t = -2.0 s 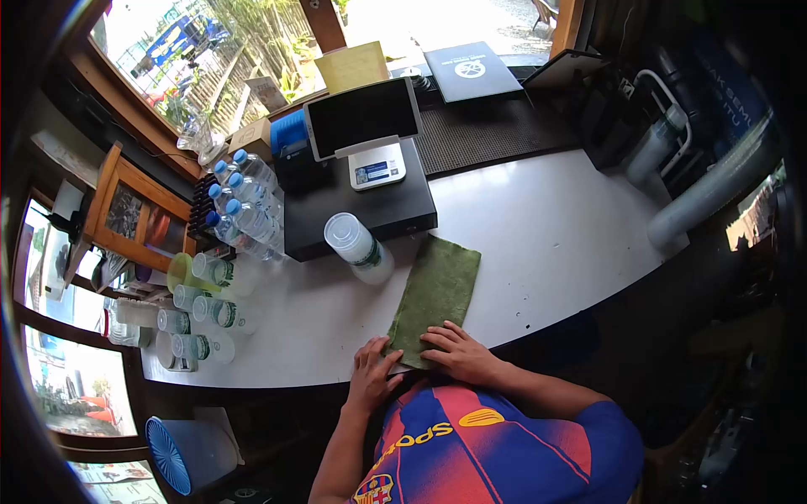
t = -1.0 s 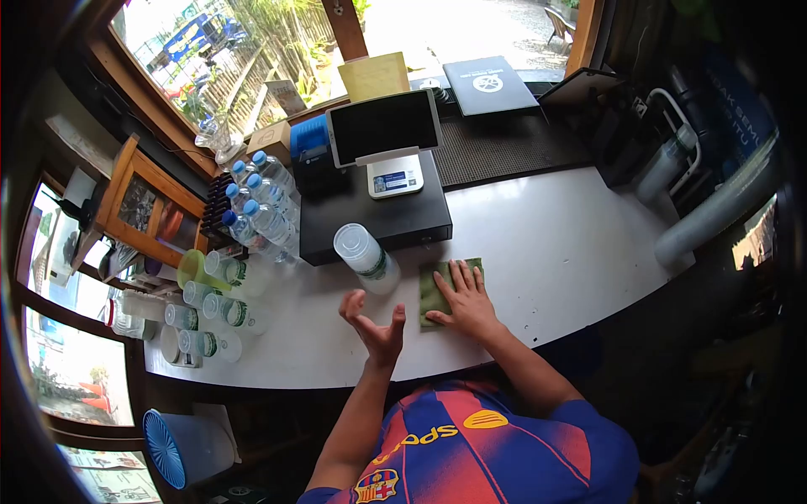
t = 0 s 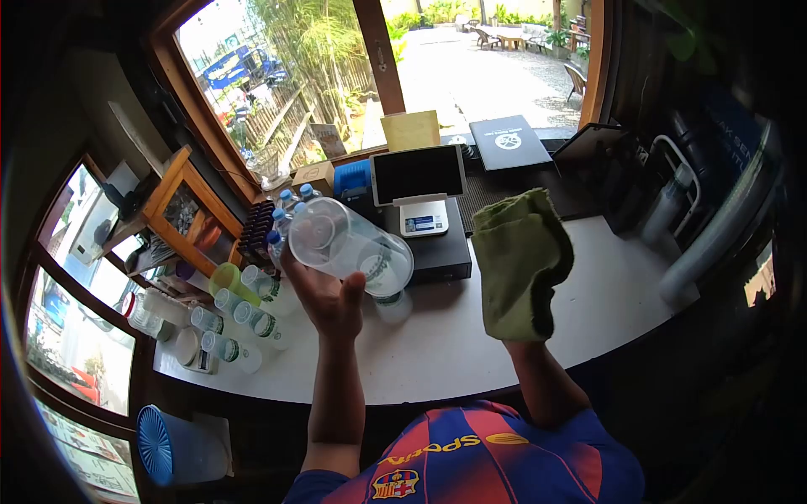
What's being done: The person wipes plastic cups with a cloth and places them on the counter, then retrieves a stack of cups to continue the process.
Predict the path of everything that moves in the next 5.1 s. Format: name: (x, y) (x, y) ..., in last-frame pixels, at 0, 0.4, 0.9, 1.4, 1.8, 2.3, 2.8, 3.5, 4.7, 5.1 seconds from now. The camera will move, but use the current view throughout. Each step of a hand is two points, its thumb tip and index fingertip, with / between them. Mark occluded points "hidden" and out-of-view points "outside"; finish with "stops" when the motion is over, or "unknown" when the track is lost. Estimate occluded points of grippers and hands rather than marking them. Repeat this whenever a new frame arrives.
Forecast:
green cloth: (521, 262) (357, 354) (346, 378) (329, 331) (295, 340) (380, 354) (408, 340) (466, 292) (455, 334) (387, 377)
clear plastic cup with green print: (351, 248) (346, 359) (316, 362) (336, 364) (304, 364) (307, 349) (295, 308) stops
clear plastic cup with green print: hidden (382, 285) (382, 285) (382, 285) (382, 285) (382, 285) (382, 285) (381, 283) (438, 360) (384, 402)
left hand: (360, 277)/(295, 225) (341, 372)/(338, 339) (306, 392)/(297, 352) (344, 386)/(304, 344) (282, 386)/(291, 339) (275, 353)/(281, 327) (303, 312)/(273, 308) (399, 291)/(356, 261) (470, 376)/(436, 337) (387, 428)/(353, 381)
right hand: (545, 284)/(513, 241) (367, 380)/(357, 322) (355, 403)/(345, 355) (341, 355)/(332, 325) (298, 367)/(292, 335) (393, 355)/(382, 347) (422, 336)/(411, 327) (497, 296)/(480, 280) (488, 352)/(461, 308) (406, 418)/(387, 359)

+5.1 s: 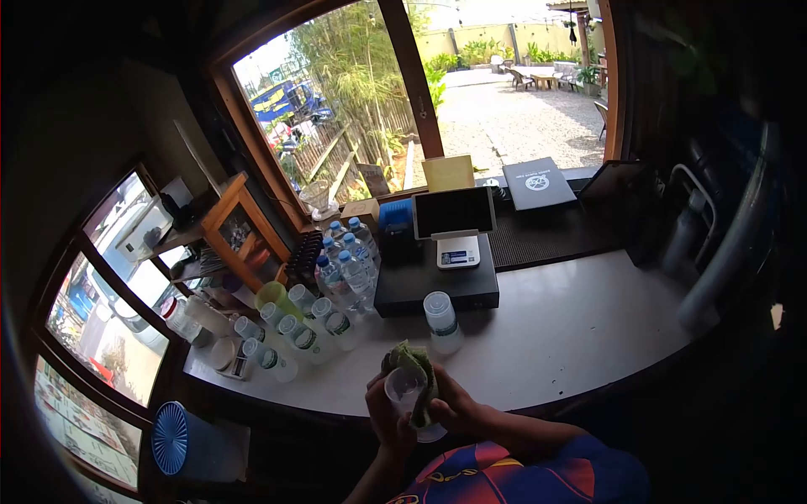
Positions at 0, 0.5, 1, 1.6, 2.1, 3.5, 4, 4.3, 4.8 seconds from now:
green cloth: (416, 372) (430, 418) (418, 467) (449, 428) (426, 378) (478, 333) (458, 343) (478, 312) (469, 390)
clear plastic cup with green print: (411, 397) (435, 465) (423, 484) (421, 430) (406, 387) (361, 340) stops
clear plastic cup with green print: (441, 319) (441, 319) (441, 319) (441, 319) (441, 319) (441, 319) (418, 345) (413, 315) (409, 339)
left hand: (411, 414)/(386, 377) (445, 483)/(414, 439) outside/(398, 460) (390, 456)/(415, 407) (406, 394)/(390, 379) (455, 334)/(411, 301) (427, 358)/(398, 330) (414, 335)/(396, 303) (403, 357)/(392, 322)
right hand: (429, 407)/(417, 359) (446, 453)/(434, 411) (429, 501)/(423, 453) (456, 439)/(428, 416) (430, 405)/(421, 371) (486, 333)/(476, 328) (468, 338)/(458, 328) (490, 311)/(494, 294) (474, 398)/(499, 382)

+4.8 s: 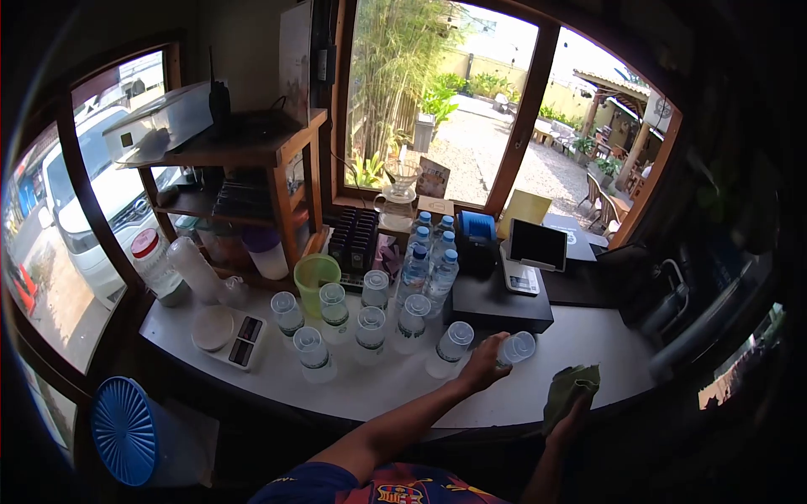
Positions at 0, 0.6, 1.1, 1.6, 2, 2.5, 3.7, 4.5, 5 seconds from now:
green cloth: (569, 394) (562, 384) (565, 374) (592, 362) (425, 365) (352, 407) (496, 389) (475, 368) (489, 368)
clear plastic cup with green print: (513, 352) (519, 323) (516, 301) (487, 285) (403, 375) (329, 388) (392, 361) stops
clear plastic cup with green print: hidden hidden hidden hidden (490, 340) (490, 340) (490, 340) (490, 340) (509, 336)
left hand: (511, 368)/(505, 334) (518, 344)/(506, 306) (522, 322)/(503, 283) (499, 315)/(457, 268) (405, 411)/(382, 359) (327, 418)/(325, 386) (409, 378)/(377, 355) (414, 417)/(408, 398) (436, 416)/(436, 397)
right hand: (583, 399)/(588, 388) (574, 390)/(580, 377) (581, 382)/(587, 369) (612, 391)/(613, 362) (425, 381)/(428, 337) (351, 428)/(365, 387) (486, 369)/(510, 345) (475, 354)/(496, 341) (494, 355)/(504, 348)

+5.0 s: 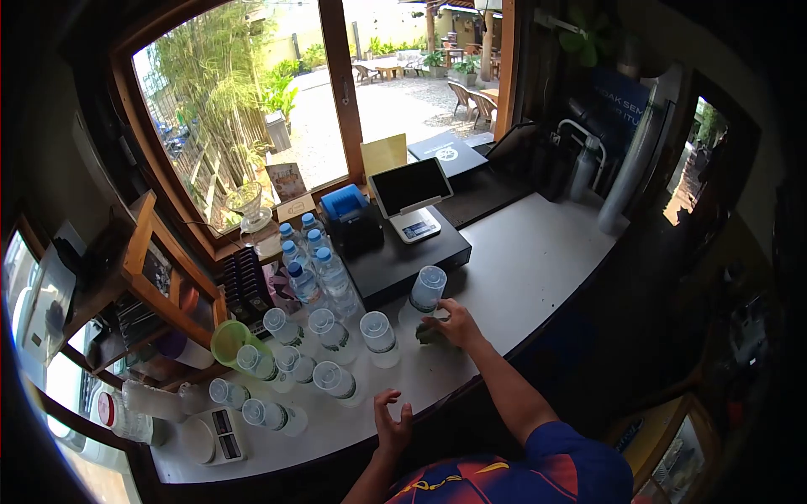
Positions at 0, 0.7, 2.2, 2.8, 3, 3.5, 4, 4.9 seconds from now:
green cloth: (430, 333) (550, 301) outside outside (355, 471) (479, 337) (499, 298) (470, 355)
clear plastic cup with green print: (425, 296) (487, 324) outside outside (348, 483) (457, 345) (431, 307) (432, 307)
left hand: (408, 408)/(393, 393) (477, 334)/(461, 323) outside outside outside/(352, 479) (483, 363)/(441, 352) (448, 314)/(410, 311) (305, 416)/(260, 431)
right hand: (425, 320)/(433, 304) (568, 288)/(555, 285) outside outside (385, 503)/(358, 488) (493, 365)/(483, 344) (514, 304)/(504, 291) (492, 352)/(481, 341)

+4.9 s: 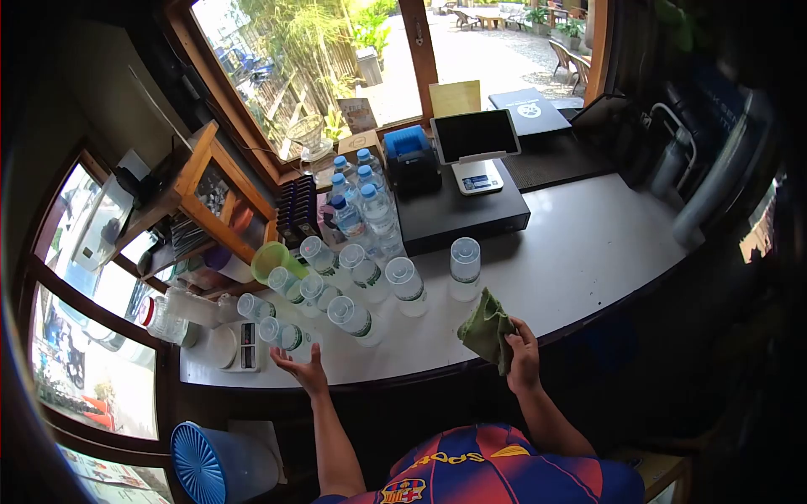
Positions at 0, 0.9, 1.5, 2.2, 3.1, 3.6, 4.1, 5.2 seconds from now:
green cloth: (487, 330) (581, 380) (685, 361) (704, 345) (729, 288) (731, 280) (722, 279) (680, 263)
clear plastic cup with green print: hidden hidden hidden (757, 119) hidden hidden (714, 151) (684, 262)
left hand: (316, 344)/(271, 348) (521, 380)/(513, 362) (752, 201)/(756, 174) (752, 133)/(744, 115) unknown
right hand: (509, 335)/(503, 319) (599, 382)/(589, 375) (700, 377)/(693, 362) (716, 370)/(712, 355) (742, 296)/(732, 288) (743, 282)/(732, 273) (733, 282)/(723, 275) (682, 272)/(678, 248)

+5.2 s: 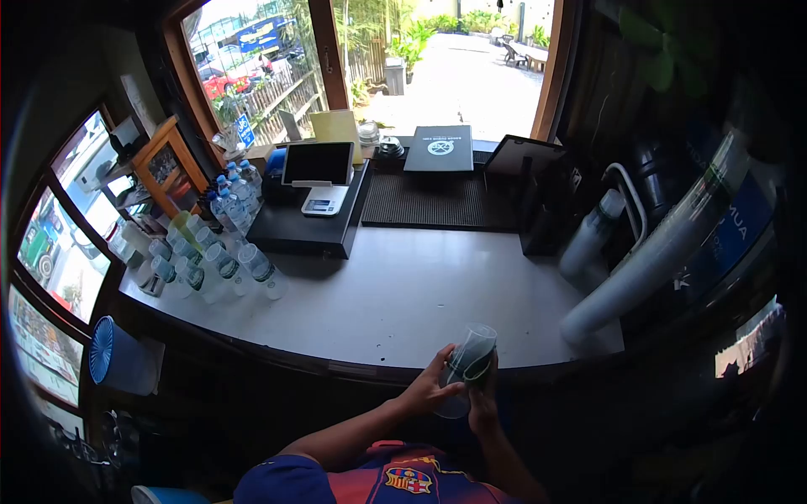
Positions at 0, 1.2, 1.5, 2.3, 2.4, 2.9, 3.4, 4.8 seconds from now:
green cloth: (477, 365) (397, 330) (504, 357) (597, 393) (602, 392) (634, 374) (537, 376) (578, 353)
clear plastic cup with green print: (465, 367) (295, 259) stops
clear plastic cup with green print: (724, 178) (724, 178) (724, 178) (727, 174) (732, 158) (745, 93) (543, 371) (561, 408)
left hand: (464, 387)/(454, 345) (311, 280)/(283, 268) (356, 317)/(322, 305) (704, 213)/(705, 188) (714, 198)/(710, 174) (744, 160)/(714, 104) (541, 410)/(521, 382) (510, 417)/(536, 417)
right hand: (469, 379)/(491, 347) (408, 333)/(402, 326) (527, 359)/(514, 345) (619, 393)/(610, 379) (624, 391)/(614, 376) (655, 382)/(647, 360) (538, 385)/(536, 360) (589, 365)/(551, 334)

